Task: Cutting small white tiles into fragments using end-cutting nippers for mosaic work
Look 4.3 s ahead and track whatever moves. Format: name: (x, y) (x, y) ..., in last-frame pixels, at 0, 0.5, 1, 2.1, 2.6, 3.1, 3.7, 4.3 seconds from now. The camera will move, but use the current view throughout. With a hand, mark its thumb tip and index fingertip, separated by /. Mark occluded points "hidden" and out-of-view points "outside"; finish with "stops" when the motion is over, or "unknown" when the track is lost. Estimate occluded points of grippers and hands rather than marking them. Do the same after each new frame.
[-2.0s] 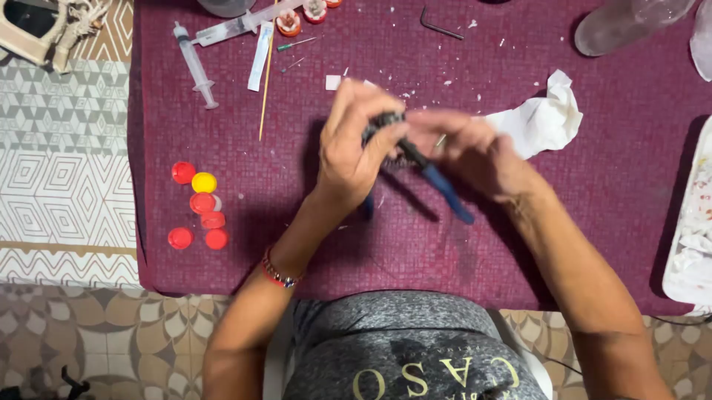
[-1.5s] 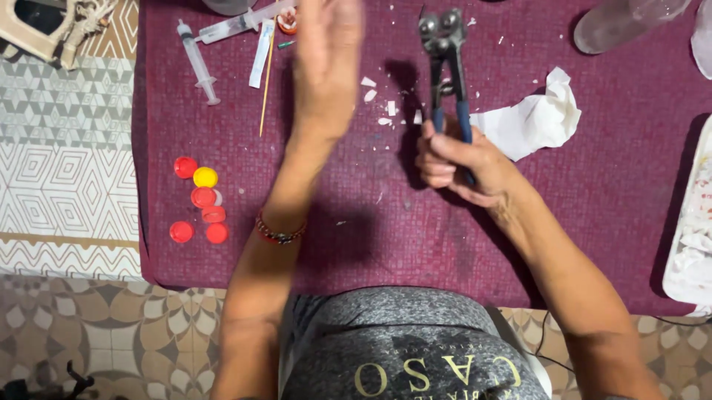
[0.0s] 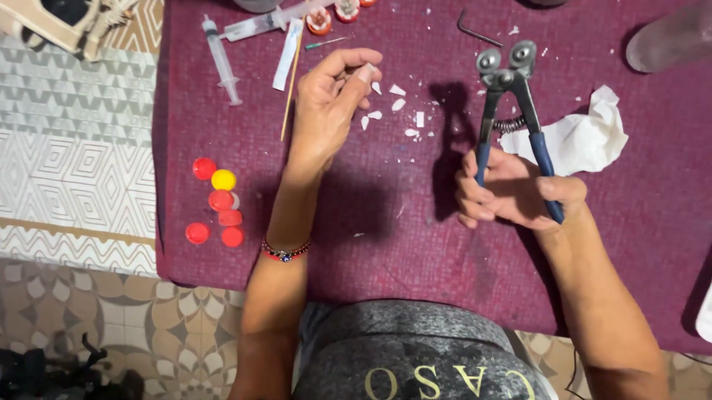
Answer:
blue-handled tile nippers: (510, 117) (506, 106) (511, 104) (466, 132) (517, 48) (516, 58) (526, 56) (514, 64)
small white tile piece: (370, 73) (326, 48) hidden (402, 91) (429, 117) (439, 128) (432, 122) (436, 136)
left hand: (369, 69)/(379, 57) (327, 46)/(332, 38) (422, 135)/(427, 114) (394, 98)/(410, 74) (426, 118)/(436, 104) (437, 129)/(445, 114) (433, 126)/(428, 116) (435, 143)/(441, 122)
right hand: (541, 191)/(475, 178) (526, 172)/(469, 161) (510, 181)/(475, 158) (478, 198)/(447, 182) (438, 127)/(467, 96) (441, 129)/(465, 102) (461, 111)/(493, 91) (433, 139)/(459, 104)

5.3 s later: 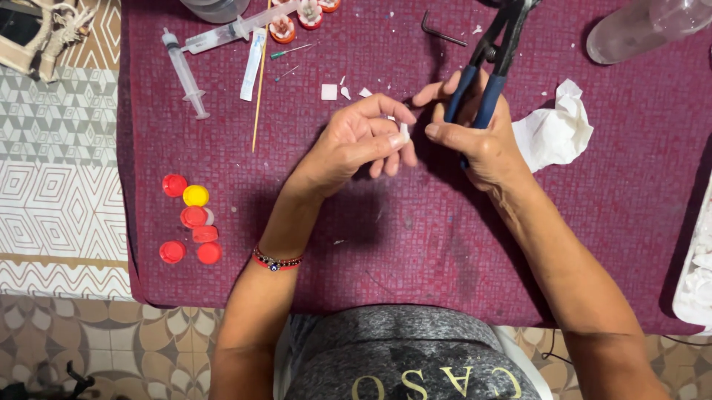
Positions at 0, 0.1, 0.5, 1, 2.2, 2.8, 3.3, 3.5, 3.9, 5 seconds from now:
blue-handled tile nippers: (494, 51) (493, 50) (479, 58) (481, 59) (495, 55) (505, 51) (486, 63) (487, 64) (486, 68) (510, 52)
right hand: (426, 132)/(450, 94) (425, 123)/(450, 94) (416, 127)/(440, 97) (412, 133)/(435, 103) (429, 121)/(447, 95) (433, 115)/(458, 94) (413, 135)/(441, 104) (411, 131)/(442, 104) (420, 126)/(441, 103) (436, 108)/(466, 91)

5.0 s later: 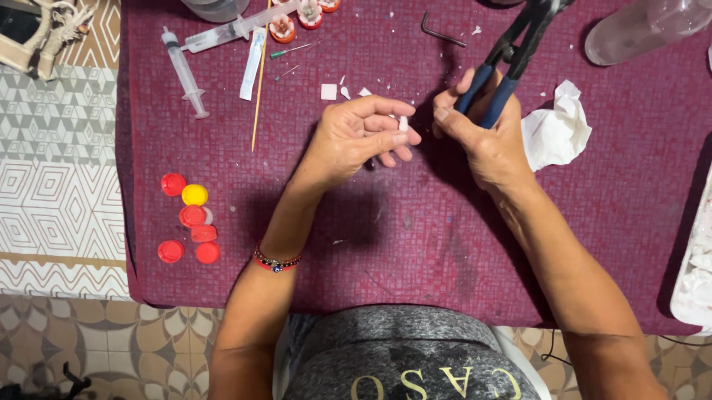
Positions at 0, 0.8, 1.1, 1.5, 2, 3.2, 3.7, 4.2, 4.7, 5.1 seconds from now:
blue-handled tile nippers: (510, 53) (520, 49) (502, 50) (446, 98) (428, 146) (421, 150) (423, 151) (422, 148) (436, 136) (438, 134)
small white tile piece: (403, 123) (399, 118) (397, 112) (386, 106) (386, 108) (385, 110) (388, 108) (387, 107) (381, 103) (384, 99)
left hand: (405, 134)/(412, 115) (396, 121)/(398, 115) (397, 117)/(389, 105) (383, 114)/(391, 92) (385, 114)/(382, 100) (384, 117)/(384, 104) (386, 113)/(385, 105) (387, 111)/(385, 105) (382, 106)/(390, 88) (386, 111)/(389, 83)
right hand: (436, 109)/(466, 92) (439, 105)/(474, 83) (447, 126)/(458, 87) (441, 160)/(418, 144) (450, 215)/(413, 195) (438, 225)/(421, 205) (429, 220)/(411, 201) (429, 220)/(409, 200) (448, 208)/(417, 185) (449, 205)/(419, 179)

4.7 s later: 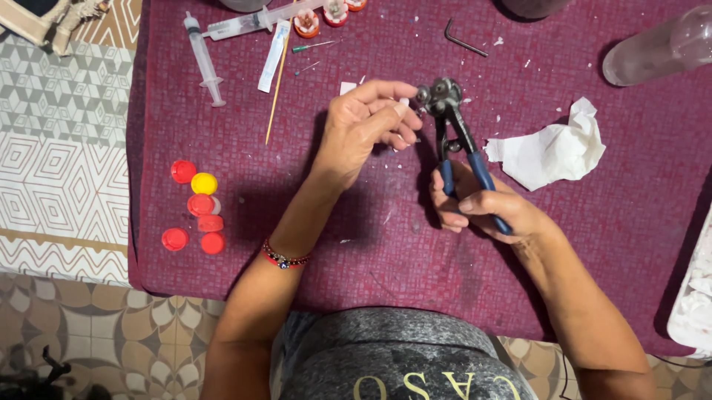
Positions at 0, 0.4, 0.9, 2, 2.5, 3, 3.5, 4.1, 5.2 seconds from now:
blue-handled tile nippers: (456, 141) (458, 139) (450, 148) (438, 156) (451, 147) (458, 141) (456, 143) (449, 156) (444, 161)
small white tile piece: (403, 104) (406, 100) (410, 106) (401, 115) (398, 107) (388, 97) (410, 108) (407, 124) (404, 132)
left hand: (403, 107)/(412, 90) (406, 112)/(412, 85) (411, 118)/(413, 93) (392, 124)/(398, 111) (391, 116)/(406, 97) (392, 99)/(396, 87) (409, 112)/(409, 94) (406, 123)/(405, 113) (399, 131)/(400, 120)
right hand: (463, 214)/(433, 188) (464, 211)/(435, 183) (459, 222)/(432, 195) (446, 228)/(433, 211) (460, 221)/(436, 195) (465, 218)/(437, 190) (462, 217)/(436, 191) (459, 219)/(461, 211) (467, 222)/(448, 209)

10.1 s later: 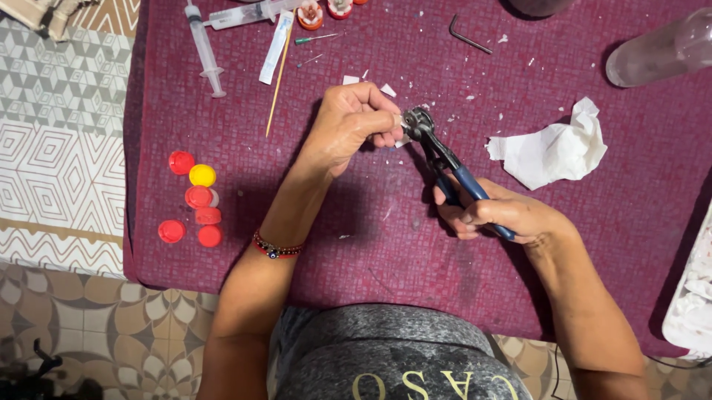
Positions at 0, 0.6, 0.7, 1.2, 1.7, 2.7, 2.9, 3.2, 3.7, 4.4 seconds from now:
right hand: (463, 223)/(441, 209) (459, 223)/(443, 210) (458, 223)/(444, 208) (459, 229)/(438, 214) (456, 222)/(442, 212) (456, 224)/(439, 213) (461, 227)/(451, 218) (459, 225)/(449, 212) (455, 222)/(441, 210) (449, 213)/(447, 205)

